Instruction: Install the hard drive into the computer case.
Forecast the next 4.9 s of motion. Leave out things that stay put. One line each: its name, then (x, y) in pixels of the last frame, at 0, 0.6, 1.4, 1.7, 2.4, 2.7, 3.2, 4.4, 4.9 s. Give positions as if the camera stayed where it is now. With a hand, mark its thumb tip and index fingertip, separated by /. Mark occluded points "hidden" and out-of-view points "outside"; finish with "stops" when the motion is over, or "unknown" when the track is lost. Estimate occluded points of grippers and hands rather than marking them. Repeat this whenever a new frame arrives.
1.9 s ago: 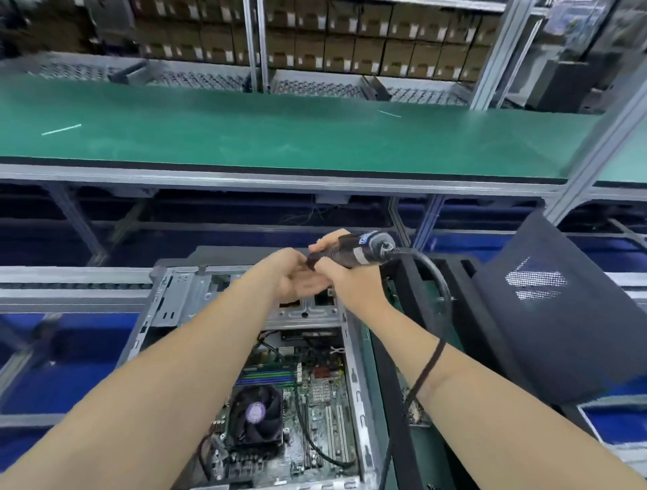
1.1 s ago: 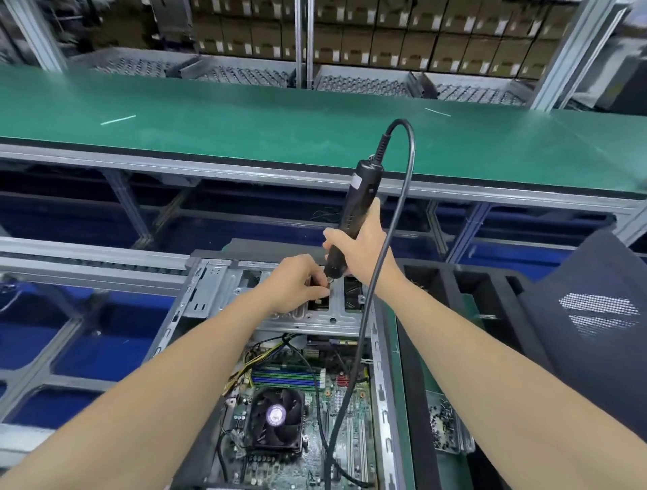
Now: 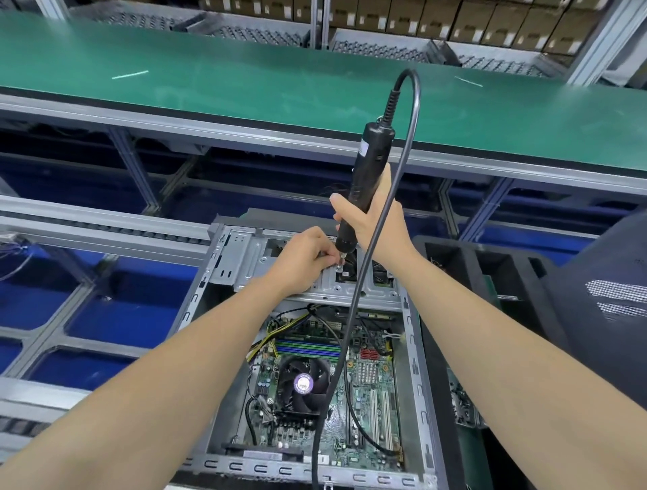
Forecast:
black corded electric screwdriver: (365, 184) (356, 190) (360, 191) (357, 190) (361, 192) (358, 193) (356, 191) (385, 176) (381, 179)
left hand: (335, 256)/(336, 259) (310, 272)/(320, 283) (363, 311)/(364, 301) (357, 302)/(359, 297) (354, 301)/(351, 296) (354, 302)/(352, 297) (352, 303)/(353, 297) (359, 304)/(362, 297) (358, 305)/(358, 296)
right hand: (333, 194)/(357, 169) (325, 202)/(350, 172) (329, 204)/(354, 170) (327, 203)/(352, 170) (327, 208)/(351, 168) (322, 213)/(342, 184) (325, 217)/(341, 179) (350, 195)/(373, 163) (345, 196)/(369, 162)

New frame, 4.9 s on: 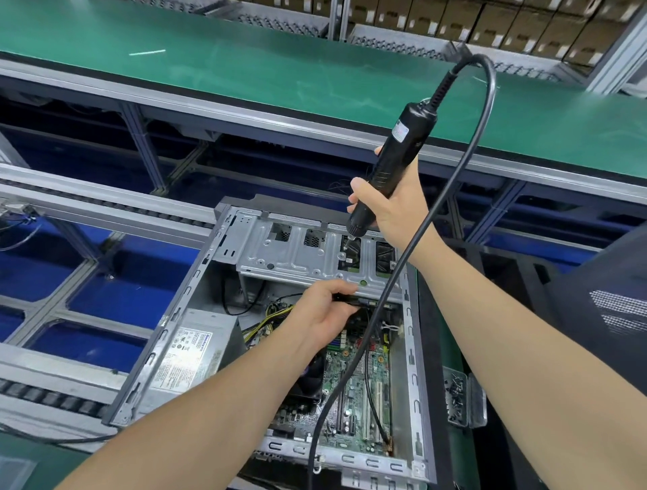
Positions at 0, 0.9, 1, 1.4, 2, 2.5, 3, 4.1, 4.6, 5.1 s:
black corded electric screwdriver: (391, 167) (374, 175) (373, 175) (373, 175) (363, 180) (389, 164) (411, 251) (518, 365) (510, 366) (513, 368)
left hand: (359, 293)/(359, 284) (358, 291)/(358, 282) (357, 291)/(358, 282) (358, 295)/(357, 283) (360, 293)/(359, 283) (348, 298)/(345, 289) (395, 240)/(424, 259) (478, 352)/(494, 361) (438, 381)/(444, 383) (440, 389)/(446, 385)
right hand: (354, 182)/(380, 150) (339, 194)/(360, 164) (337, 195)/(359, 164) (340, 196)/(362, 164) (334, 201)/(351, 165) (352, 182)/(374, 149) (404, 253)/(389, 217) (501, 349)/(504, 339) (495, 351)/(495, 335) (496, 353)/(500, 337)

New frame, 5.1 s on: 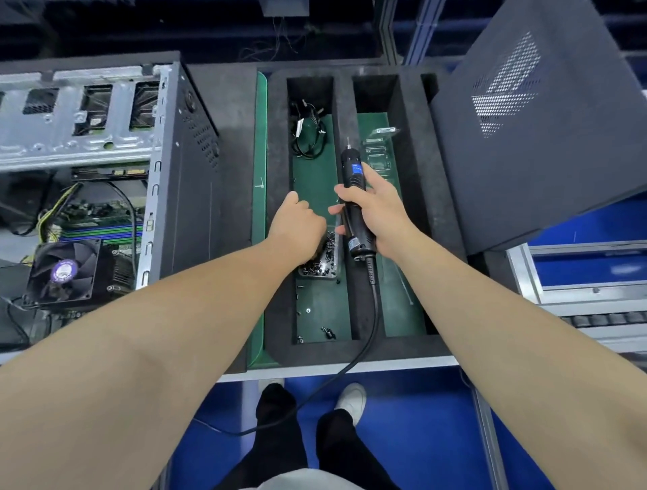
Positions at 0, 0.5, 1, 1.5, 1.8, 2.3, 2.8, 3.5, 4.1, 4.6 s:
black corded electric screwdriver: (357, 204) (358, 204) (358, 204) (359, 204) (358, 204) (358, 205) (359, 206) (210, 131) (0, 144) outside
left hand: (307, 248)/(304, 243) (307, 246)/(308, 247) (304, 251)/(313, 247) (307, 232)/(310, 236) (302, 248)/(304, 246) (302, 247)/(306, 245) (309, 240)/(309, 237) outside outside outside
right hand: (336, 191)/(340, 172) (337, 190)/(343, 169) (337, 190)/(346, 167) (338, 191)/(342, 169) (337, 191)/(343, 170) (338, 192)/(342, 173) (339, 193)/(343, 172) (161, 105)/(126, 14) outside outside

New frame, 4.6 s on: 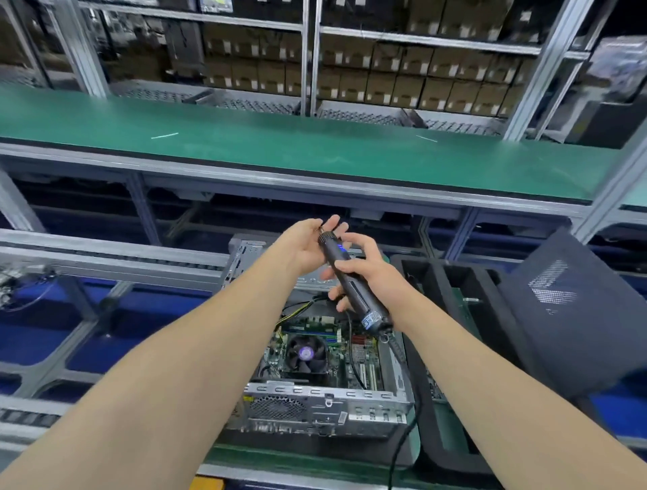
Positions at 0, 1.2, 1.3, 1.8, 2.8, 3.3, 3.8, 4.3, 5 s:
black corded electric screwdriver: (352, 281) (367, 194) (367, 192) (374, 193) (393, 204) (388, 202) (384, 209) stops
left hand: (320, 226)/(338, 226) (345, 258)/(348, 258) (350, 260)/(354, 266) (352, 263)/(352, 266) (371, 283)/(376, 281) (369, 291)/(369, 288) stops
right hand: (336, 265)/(339, 238) (342, 203)/(350, 196) (343, 198)/(352, 183) (354, 199)/(366, 171) (375, 210)/(385, 192) (370, 208)/(380, 191) (369, 213)/(380, 197) (371, 214)/(385, 195) (367, 218)/(379, 193)

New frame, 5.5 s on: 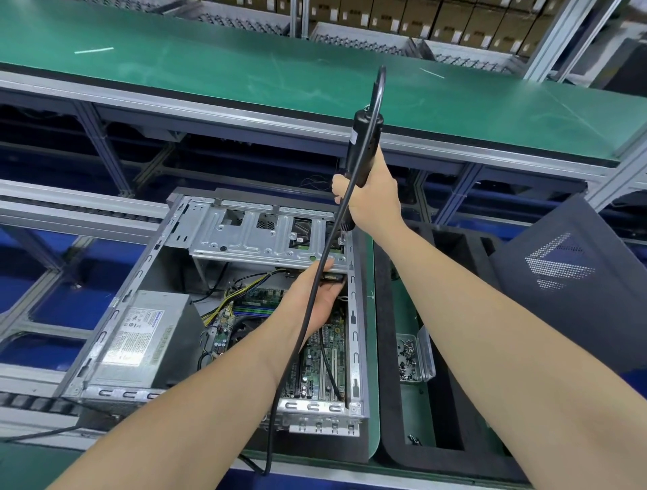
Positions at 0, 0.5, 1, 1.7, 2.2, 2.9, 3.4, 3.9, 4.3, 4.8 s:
black corded electric screwdriver: (358, 166) (357, 165) (362, 152) (479, 263) (464, 317) (442, 316) stops
left hand: (338, 266)/(338, 263) (337, 259)/(344, 261) (316, 245)/(323, 288) (488, 262)/(493, 259) (416, 326)/(430, 323) (404, 337)/(407, 336) (403, 342)/(412, 348) (404, 339)/(411, 343) (405, 343)/(411, 343) (398, 332)/(408, 340)
right hand: (335, 177)/(352, 143) (335, 181)/(350, 157) (337, 171)/(346, 158) (487, 272)/(498, 226) (450, 309)/(451, 301) (431, 312)/(446, 288) stops

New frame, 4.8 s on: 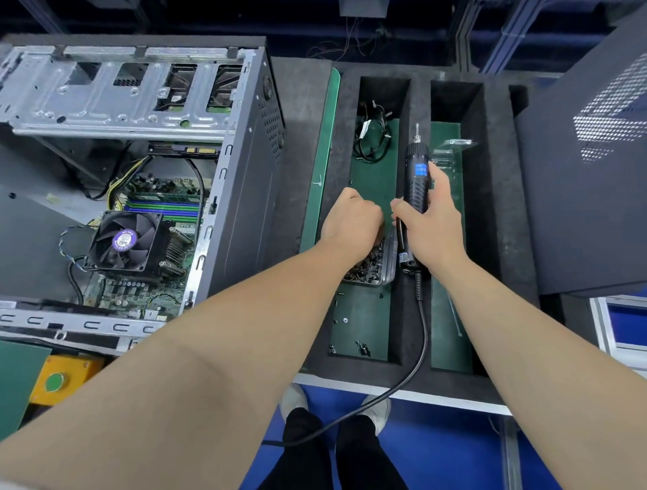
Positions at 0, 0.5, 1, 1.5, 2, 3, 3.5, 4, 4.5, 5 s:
black corded electric screwdriver: (413, 205) (414, 204) (414, 204) (414, 204) (414, 206) (325, 81) (167, 107) (36, 141) outside (36, 101)
left hand: (357, 226)/(366, 236) (369, 232)/(369, 239) (370, 240)/(371, 238) (379, 241)/(371, 239) (366, 239)/(376, 236) outside outside outside outside outside
right hand: (396, 200)/(424, 164) (396, 200)/(425, 162) (395, 199)/(427, 162) (397, 201)/(425, 163) (397, 201)/(426, 162) (293, 80)/outside (124, 115)/outside (10, 157)/outside outside outside

